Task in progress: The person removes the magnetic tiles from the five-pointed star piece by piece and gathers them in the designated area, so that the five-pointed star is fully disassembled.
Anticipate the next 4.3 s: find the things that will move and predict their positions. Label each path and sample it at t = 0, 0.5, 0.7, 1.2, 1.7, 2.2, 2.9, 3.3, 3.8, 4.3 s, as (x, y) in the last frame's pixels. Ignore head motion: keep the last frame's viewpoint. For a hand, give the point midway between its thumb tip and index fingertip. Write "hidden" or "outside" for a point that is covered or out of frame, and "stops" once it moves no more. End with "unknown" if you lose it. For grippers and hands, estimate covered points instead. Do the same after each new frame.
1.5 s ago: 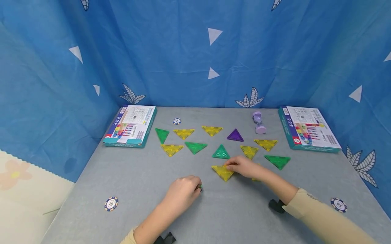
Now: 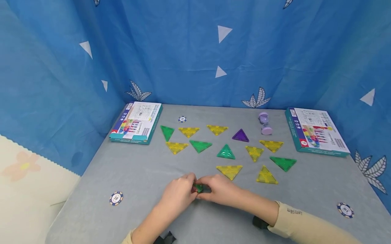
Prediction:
green triangular magnetic tile: (201, 188) (198, 183) (201, 180) (200, 165) (197, 168) (202, 168) stops
purple triangular magnetic tile: hidden (197, 188) (197, 188) (194, 186) (193, 185) (193, 187) (192, 168) (190, 163) (180, 166) (168, 168)
pink triangular magnetic tile: hidden (192, 187) (191, 188) (189, 188) (188, 189) (190, 190) (183, 165) (179, 162) (157, 151) (154, 152)
left hand: (195, 191) (193, 192) (192, 192) (192, 193) (192, 193) (194, 195) (182, 171) (170, 163) (149, 150) (147, 153)
right hand: (195, 194) (199, 188) (204, 182) (205, 160) (207, 164) (192, 186) (198, 170) (197, 164) (184, 165) (170, 167)

